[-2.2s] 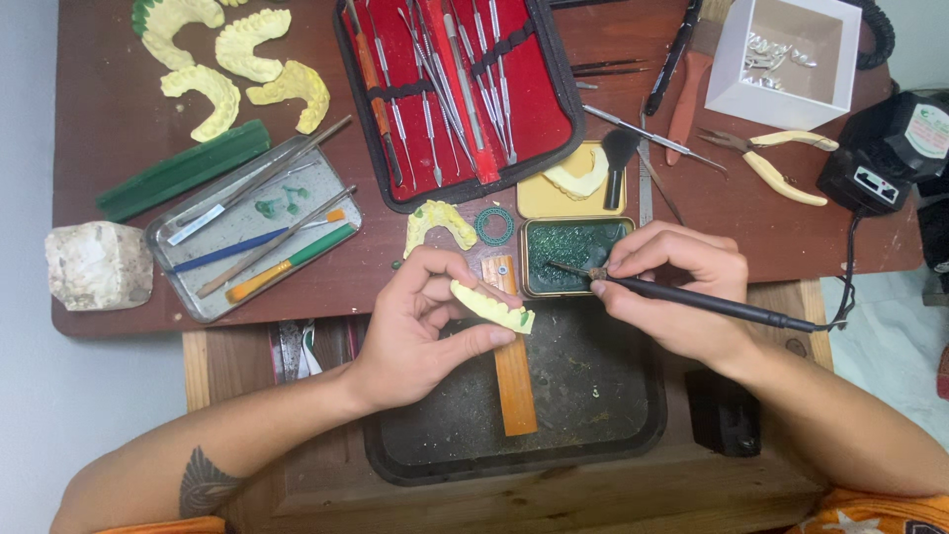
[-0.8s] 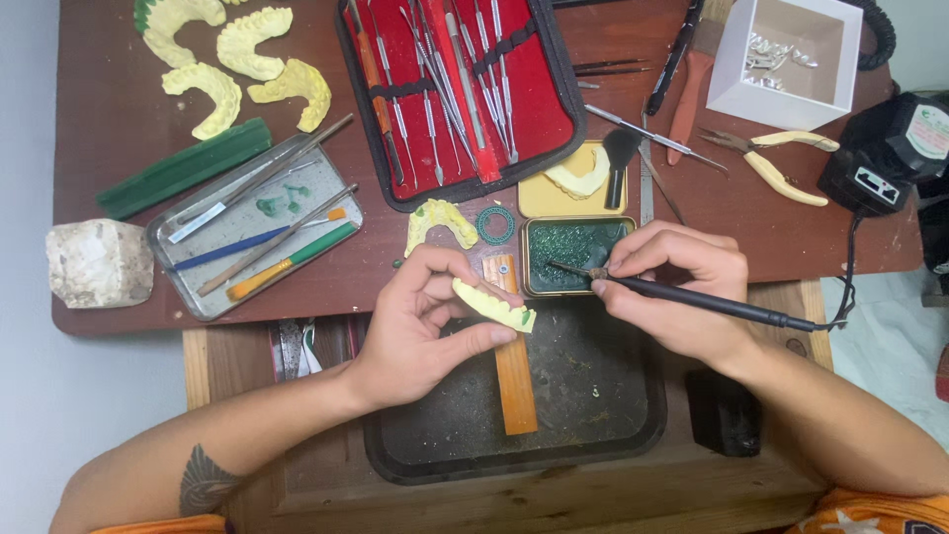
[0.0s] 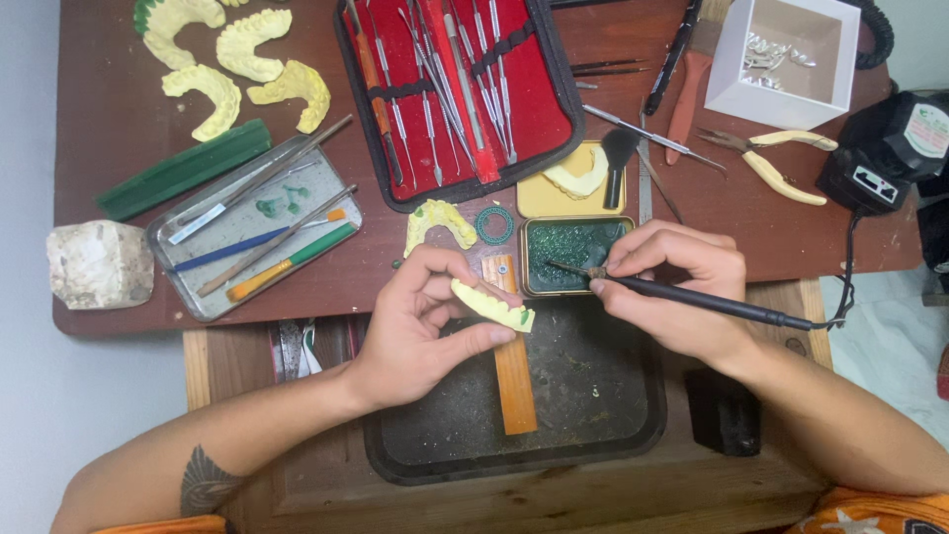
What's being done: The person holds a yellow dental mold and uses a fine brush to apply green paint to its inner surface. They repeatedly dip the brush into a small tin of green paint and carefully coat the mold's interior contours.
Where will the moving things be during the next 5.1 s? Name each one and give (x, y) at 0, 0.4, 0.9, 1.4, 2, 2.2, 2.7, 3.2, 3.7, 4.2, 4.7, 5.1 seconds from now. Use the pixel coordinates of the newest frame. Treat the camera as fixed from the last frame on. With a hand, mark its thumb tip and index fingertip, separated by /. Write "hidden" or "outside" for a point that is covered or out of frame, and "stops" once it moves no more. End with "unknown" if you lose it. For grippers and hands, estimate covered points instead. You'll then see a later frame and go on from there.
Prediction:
black corded wax pen with metal tip: (682, 295) (681, 294) (689, 319) (674, 321) stops
right hand: (592, 277)/(614, 281) (592, 277)/(613, 278) (623, 331)/(653, 308) (610, 349)/(634, 321) stops

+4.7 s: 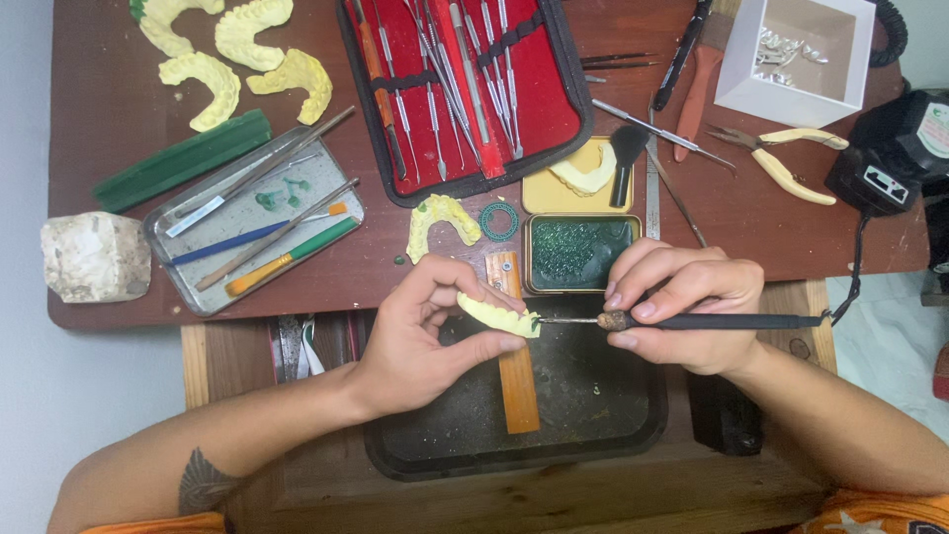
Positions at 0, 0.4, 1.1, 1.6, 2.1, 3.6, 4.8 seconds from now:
black corded wax pen with metal tip: (681, 320) (681, 319) (681, 319) (683, 316) (683, 315) (682, 322) (699, 295)
left hand: (516, 349)/(485, 299) (516, 348)/(485, 300) (516, 349)/(485, 299) (516, 349)/(485, 299) (516, 348)/(485, 300) (516, 348)/(482, 297) (505, 338)/(503, 254)
right hand: (614, 345)/(640, 321) (614, 345)/(642, 321) (616, 344)/(645, 319) (616, 339)/(645, 314) (616, 337)/(644, 312) (614, 345)/(643, 320) (643, 317)/(672, 288)

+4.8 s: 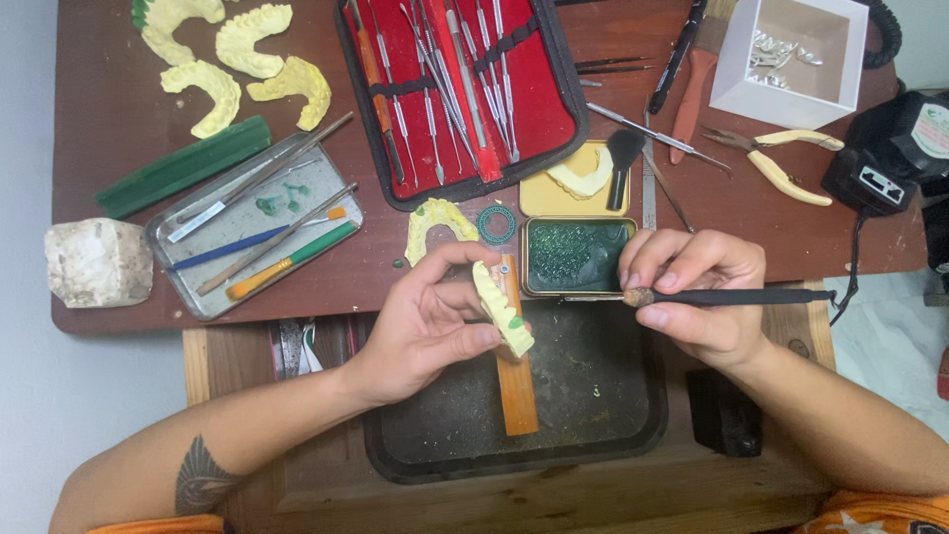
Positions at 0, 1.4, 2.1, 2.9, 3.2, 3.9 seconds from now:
left hand: (502, 341)/(500, 257) (515, 370)/(510, 252) (519, 363)/(523, 259) (502, 347)/(513, 256) (502, 341)/(512, 257) (512, 351)/(519, 267)
right hand: (639, 318)/(667, 290) (607, 276)/(622, 272) stops

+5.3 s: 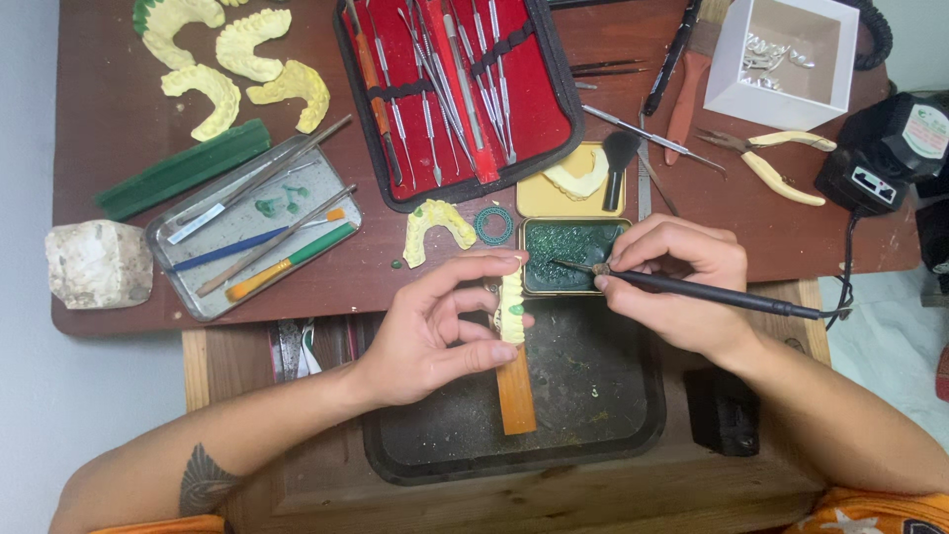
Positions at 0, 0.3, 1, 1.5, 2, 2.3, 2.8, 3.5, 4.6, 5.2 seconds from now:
yellow dental mold with green patch: (512, 304) (512, 301) (514, 306) (514, 310) (512, 309) (512, 310) (508, 336) stops
black corded wax pen with metal tip: (687, 288) (687, 288) (685, 288) (684, 287) (685, 288) (687, 289) (685, 308) (669, 316) stops
left hand: (515, 352)/(516, 269) (514, 350)/(515, 262) (516, 356)/(511, 267) (516, 360)/(510, 270) (512, 358)/(507, 271) (510, 359)/(508, 271) (497, 357)/(535, 298) (493, 342)/(535, 306) stops
right hand: (598, 273)/(614, 272) (599, 272)/(615, 273) (598, 273)/(614, 272) (601, 271)/(614, 272) (600, 271)/(613, 272) (601, 272)/(617, 273) (622, 338)/(649, 309) (608, 346)/(633, 321) stops

